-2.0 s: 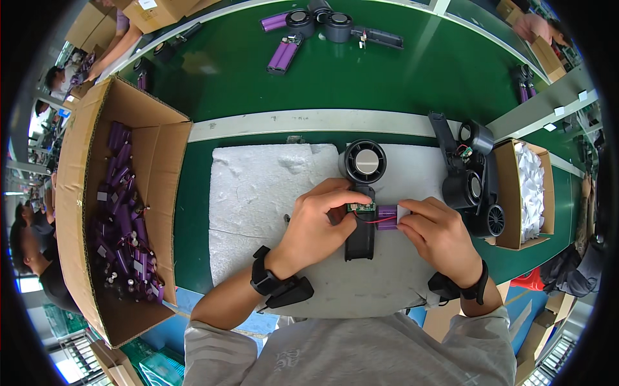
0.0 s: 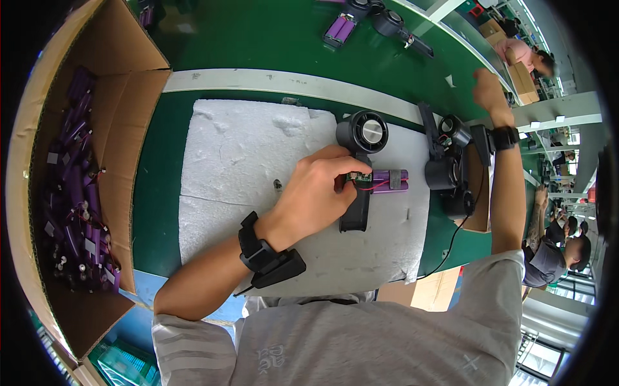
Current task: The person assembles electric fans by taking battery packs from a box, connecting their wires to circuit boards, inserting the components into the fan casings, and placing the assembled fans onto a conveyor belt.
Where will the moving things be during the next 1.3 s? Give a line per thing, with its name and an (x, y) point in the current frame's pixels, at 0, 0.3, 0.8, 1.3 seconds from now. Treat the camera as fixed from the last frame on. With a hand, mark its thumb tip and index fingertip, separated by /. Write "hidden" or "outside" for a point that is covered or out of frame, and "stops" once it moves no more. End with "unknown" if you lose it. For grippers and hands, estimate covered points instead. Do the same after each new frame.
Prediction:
black fan casing with dangling circuit board: (404, 35) (397, 33) (332, 56) (246, 137)
right hand: (475, 81)/(474, 76) (422, 50)/(421, 38) (380, 66)/(381, 48) (366, 184)/(358, 144)

